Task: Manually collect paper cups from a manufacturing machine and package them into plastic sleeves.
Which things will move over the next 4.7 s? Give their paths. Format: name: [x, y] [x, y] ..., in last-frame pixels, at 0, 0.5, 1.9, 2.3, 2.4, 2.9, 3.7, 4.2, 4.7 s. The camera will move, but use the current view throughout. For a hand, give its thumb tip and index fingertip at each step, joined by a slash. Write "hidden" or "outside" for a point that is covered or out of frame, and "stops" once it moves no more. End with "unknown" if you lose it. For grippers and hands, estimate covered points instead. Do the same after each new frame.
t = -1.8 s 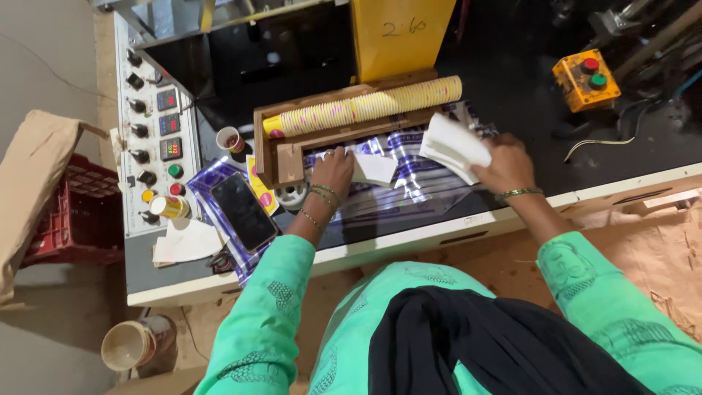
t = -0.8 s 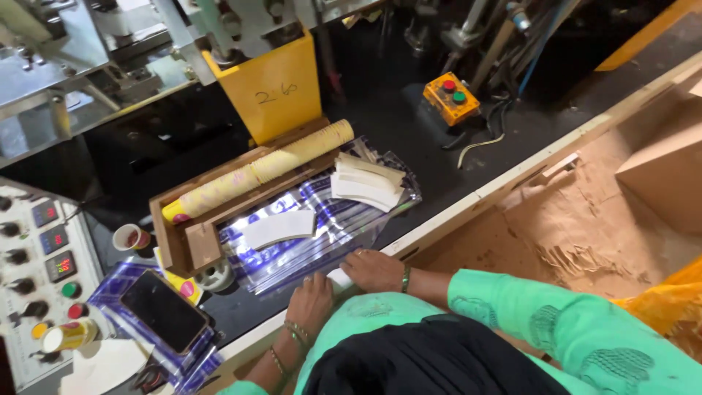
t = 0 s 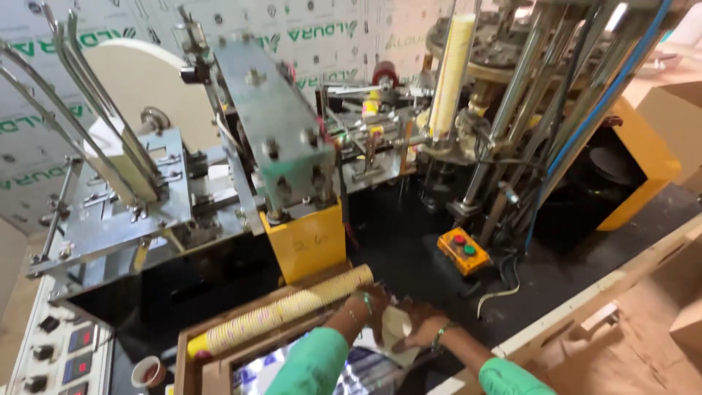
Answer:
bunch of white paper cup blanks: [395, 329] [394, 330] [402, 356] [393, 357] [405, 339] [402, 283] [407, 350] [399, 334] [388, 364]
left hand: [375, 340]/[389, 294] [375, 346]/[379, 306] [386, 352]/[388, 332] [397, 362]/[391, 337] [399, 366]/[394, 333] [397, 302]/[370, 277] [394, 367]/[406, 325] [399, 349]/[387, 316] [376, 385]/[378, 353]
right hand: [395, 350]/[394, 309] [401, 348]/[398, 306] [416, 375]/[411, 334] [393, 370]/[386, 334] [409, 354]/[417, 321] [416, 349]/[434, 317] [414, 379]/[418, 344] [405, 360]/[413, 341] [395, 380]/[394, 349]

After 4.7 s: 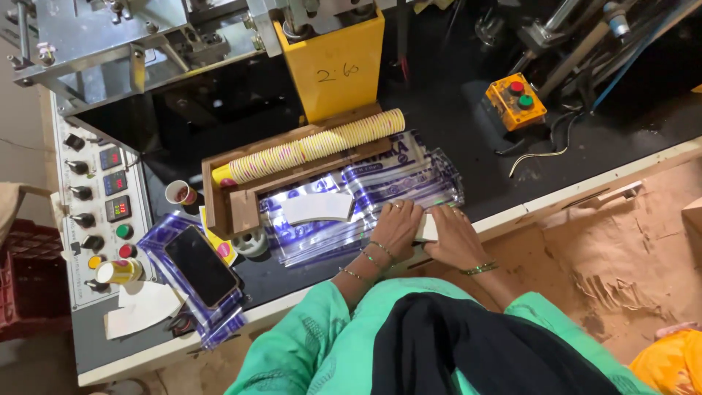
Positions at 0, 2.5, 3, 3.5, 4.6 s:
curved stack of yellow paper cups: hidden outside hidden hidden [439, 142]
right hand: [429, 241]/[434, 214] outside outside unknown

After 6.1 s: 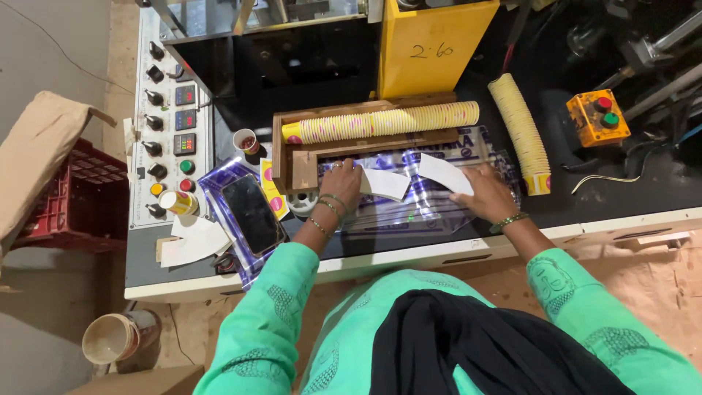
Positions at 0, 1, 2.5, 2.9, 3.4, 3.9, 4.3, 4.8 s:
bunch of white paper cup blanks: [382, 183] [379, 184] [442, 212] [472, 175] [460, 218] [446, 201] [459, 136] [454, 143]
left hand: [358, 197]/[357, 173] [396, 247]/[395, 233] [421, 219]/[419, 212] [451, 187]/[456, 156] [452, 207]/[445, 203] [440, 222]/[432, 196] [447, 143]/[438, 114] [430, 150]/[427, 126]
right hand: [451, 197]/[460, 170] [437, 245]/[431, 225] [456, 227]/[451, 209] [464, 189]/[471, 163] [453, 217]/[455, 203] [451, 208]/[453, 186] [450, 157]/[478, 130] [461, 152]/[474, 127]

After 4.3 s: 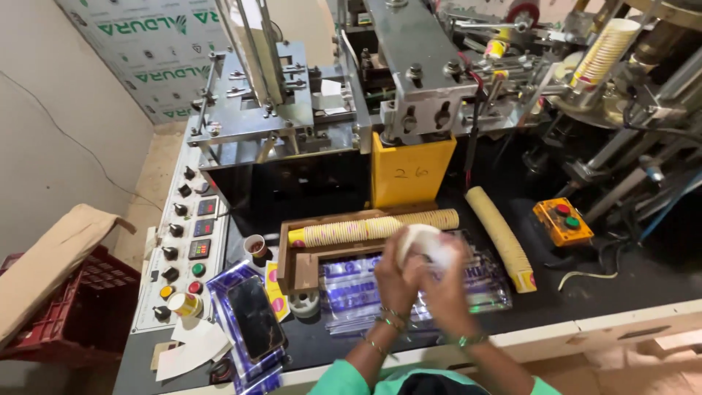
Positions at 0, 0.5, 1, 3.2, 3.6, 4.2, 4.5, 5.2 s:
bunch of white paper cup blanks: [424, 245] [422, 251] [402, 285] [251, 1] hidden hidden hidden hidden
clear plastic sleeve with purple print: hidden hidden hidden hidden hidden [396, 280] [396, 280] [414, 290]
left hand: [417, 251]/[406, 228] [403, 257]/[399, 238] [403, 292]/[399, 265] outside [344, 212]/[344, 198] [353, 292]/[357, 269] [351, 283]/[364, 255] [372, 285]/[370, 276]
right hand: [419, 263]/[440, 239] [428, 258]/[437, 237] [410, 309]/[407, 283] unknown

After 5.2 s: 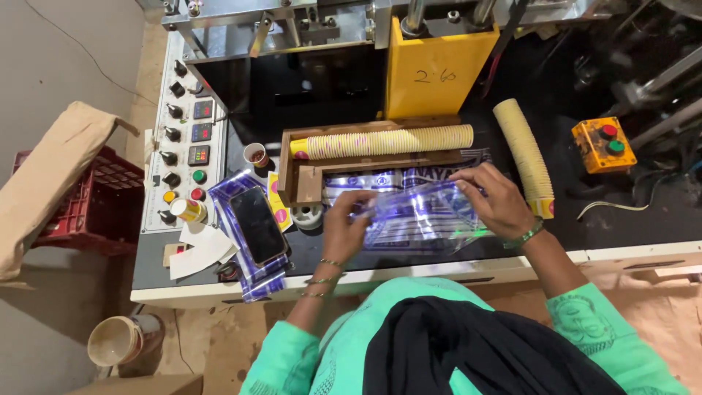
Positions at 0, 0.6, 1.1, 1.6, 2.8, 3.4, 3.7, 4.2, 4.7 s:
clear plastic sleeve with purple print: [422, 214] [405, 235] [420, 216] [439, 222] [441, 210] [428, 209] [427, 194] stops
left hand: [377, 205]/[375, 196] [368, 229]/[367, 221] [392, 205]/[393, 203] [431, 214]/[426, 225] [443, 191]/[444, 177] [393, 160]/[382, 168] [413, 147]/[409, 149] [406, 155]/[404, 157] [400, 154]/[397, 155]
right hand: [461, 186]/[456, 178] [455, 188]/[460, 170] [442, 206]/[438, 187] [453, 196]/[451, 194] [453, 194]/[456, 199] [453, 126]/[457, 123] [442, 132]/[441, 111] [438, 129]/[457, 100] [437, 129]/[444, 127]

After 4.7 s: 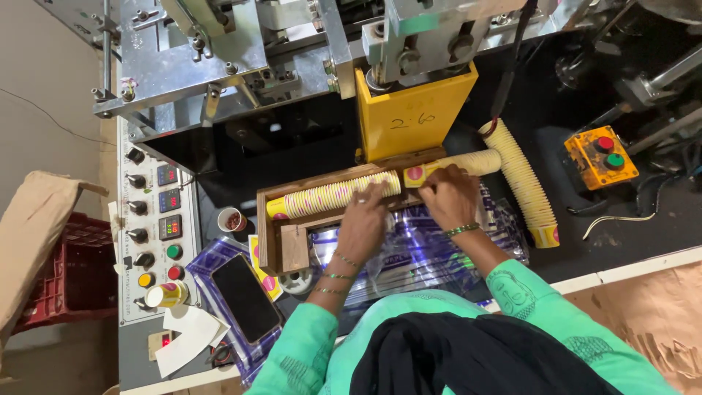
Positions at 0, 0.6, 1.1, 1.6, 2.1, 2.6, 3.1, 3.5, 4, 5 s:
long stack of yellow paper cups: [333, 195] [375, 238] [422, 283] [413, 313] [384, 258] [448, 344] [565, 360] [575, 268] [439, 321] [378, 303]
short stack of yellow paper cups: [453, 168] [465, 182] [465, 182] [465, 182] [465, 182] [465, 182] [465, 182] [465, 182] [465, 182] hidden
clear plastic sleeve with purple print: [415, 252] [349, 267] [354, 175] [397, 253] [378, 258] [445, 342] [566, 373] [575, 281] [436, 333] [375, 327]
left hand: [384, 218]/[381, 218] [315, 237]/[327, 228] [349, 174]/[349, 162] [426, 377]/[423, 372] [503, 366]/[504, 360] [454, 377]/[453, 335] [421, 307]/[431, 298] [392, 318]/[394, 308] outside/[419, 364] outside/[356, 375]
right hand: [420, 189]/[427, 184] [405, 257]/[410, 221] [399, 292]/[389, 208] outside/[448, 340] [447, 335]/[440, 280] [472, 344]/[474, 367] [467, 269]/[450, 264] [415, 354]/[412, 338] [441, 365]/[443, 358] unknown

